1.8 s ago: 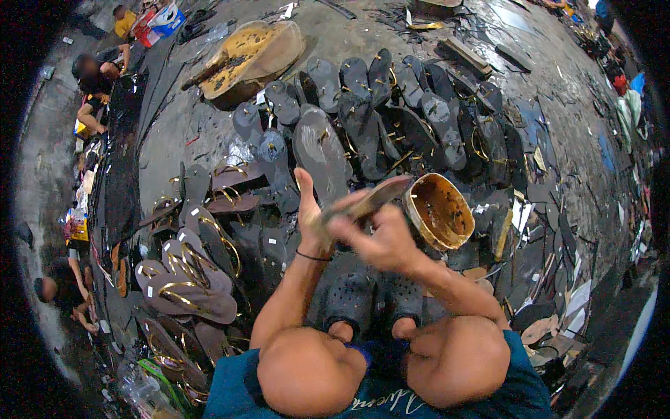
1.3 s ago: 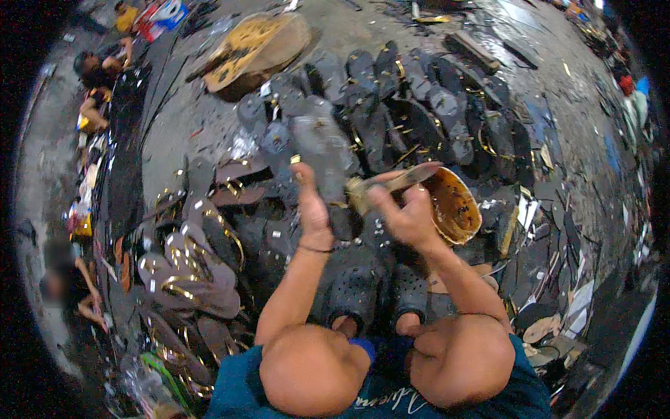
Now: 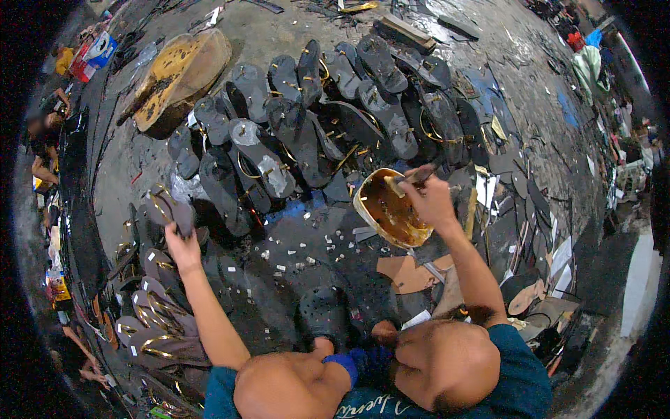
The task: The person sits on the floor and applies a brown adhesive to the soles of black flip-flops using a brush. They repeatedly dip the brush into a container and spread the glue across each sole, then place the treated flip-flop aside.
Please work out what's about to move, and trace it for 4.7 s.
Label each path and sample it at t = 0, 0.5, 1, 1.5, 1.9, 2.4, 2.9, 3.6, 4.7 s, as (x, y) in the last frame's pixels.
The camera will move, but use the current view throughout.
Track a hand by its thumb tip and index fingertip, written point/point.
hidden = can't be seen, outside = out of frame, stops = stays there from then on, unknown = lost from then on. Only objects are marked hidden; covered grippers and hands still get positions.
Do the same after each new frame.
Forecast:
wooden-handled glue brush: (408, 179) (447, 233) (376, 234) (330, 198) (321, 226) (317, 215) (299, 238) (345, 186) (447, 196)
black flip-flop with gold straps: (171, 213) (297, 276) (315, 277) (315, 261) (279, 243) (254, 234) (254, 195) (240, 195) (200, 126)
black flip-flop with gold straps: (176, 253) (176, 253) (176, 253) (176, 253) (176, 253) (176, 253) (176, 253) (176, 253) (190, 225)
left hand: (188, 225)/(182, 219) (275, 297)/(269, 290) (283, 235)/(298, 223) (270, 227)/(296, 214) (246, 231)/(259, 214) (226, 237)/(273, 219) (237, 209)/(289, 198) (223, 212)/(258, 192) (180, 211)/(180, 214)
right hand: (404, 182)/(410, 174) (440, 242)/(447, 229) (365, 240)/(366, 220) (311, 215)/(315, 199) (306, 230)/(304, 215) (315, 212)/(307, 206) (287, 251)/(290, 229) (327, 193)/(329, 189) (431, 206)/(443, 200)

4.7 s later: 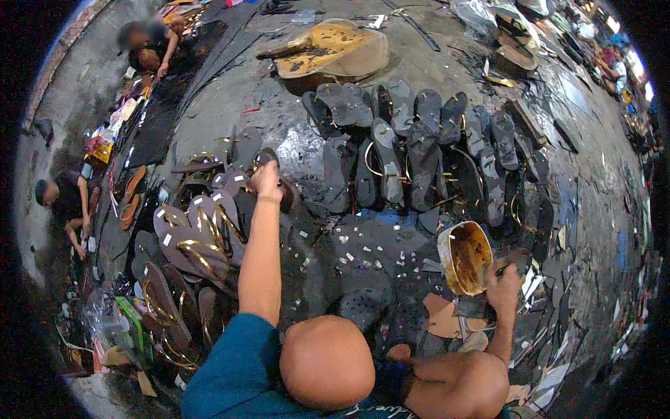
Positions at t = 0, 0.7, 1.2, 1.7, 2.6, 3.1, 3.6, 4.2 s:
wooden-handled glue brush: (507, 262) (448, 250) (441, 213) (430, 236) (477, 289) stops
yellow-handled scissors: hidden hidden hidden hidden (487, 362) (482, 363) (498, 379) (438, 304)
black flip-flop with gold straps: (274, 180) (357, 260) (387, 256) (362, 274) (375, 194) (398, 204) (395, 198) (414, 204)
left hand: (275, 163)/(272, 165) (371, 245)/(378, 232) (371, 222)/(390, 221) (353, 245)/(377, 255) (384, 201)/(402, 206) (403, 201)/(417, 206) (398, 192)/(408, 194) (415, 217)/(409, 206)
right hand: (490, 266)/(499, 267) (437, 257)/(444, 242) (426, 216)/(435, 209) (432, 238)/(428, 228) (482, 363)/(489, 358) (460, 366)/(478, 359) (493, 373)/(492, 370) (413, 283)/(419, 286)

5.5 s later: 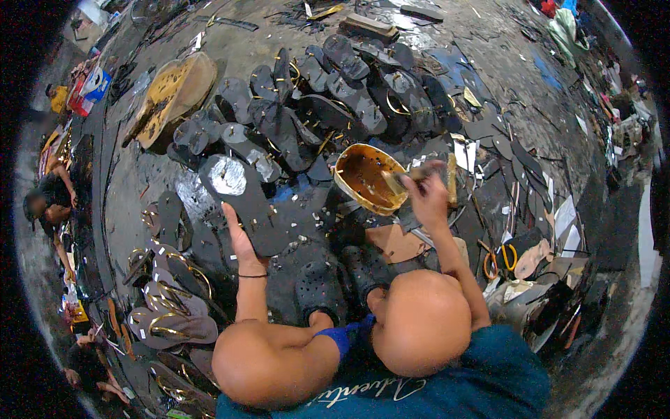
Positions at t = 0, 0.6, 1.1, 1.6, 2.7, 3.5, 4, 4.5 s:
wooden-handled glue brush: (411, 176) (408, 170) (307, 152) (307, 162) (401, 157) (380, 164) (298, 195) (286, 202)
black flip-flop with gold straps: (244, 204) (244, 179) (224, 177) (210, 184) (158, 180) stops
black flip-flop with gold straps: (172, 216) (172, 216) (172, 216) (172, 216) (145, 210) (299, 245) (290, 229) (272, 209)
left hand: (223, 206)/(251, 193) (227, 189)/(261, 180) (213, 187)/(247, 175) (212, 197)/(243, 173) (144, 229)/(145, 229) (294, 225)/(295, 211) (255, 202)/(275, 191) (256, 214)/(269, 204)
right hand: (407, 179)/(416, 172) (401, 172)/(399, 167) (288, 170)/(297, 160) (293, 172)/(302, 163) (387, 162)/(393, 158) (382, 161)/(375, 160) (288, 197)/(289, 187) (287, 200)/(288, 191)

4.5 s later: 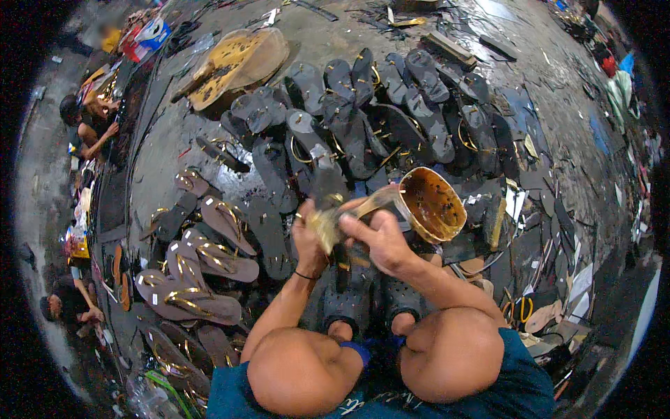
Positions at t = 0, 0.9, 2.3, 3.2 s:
wooden-handled glue brush: (351, 213) (385, 171) (438, 193) (373, 173)
black flip-flop with gold straps: (333, 215) (290, 180) (246, 166) (246, 166)
black flip-flop with gold straps: (270, 237) (270, 237) (283, 230) (336, 232)
left hand: (309, 213)/(325, 206) (283, 181)/(320, 176) (289, 257)/(275, 248) (311, 198)/(330, 189)
right hand: (354, 212)/(355, 201) (355, 192)/(362, 186) (436, 191)/(446, 188) (358, 191)/(363, 176)

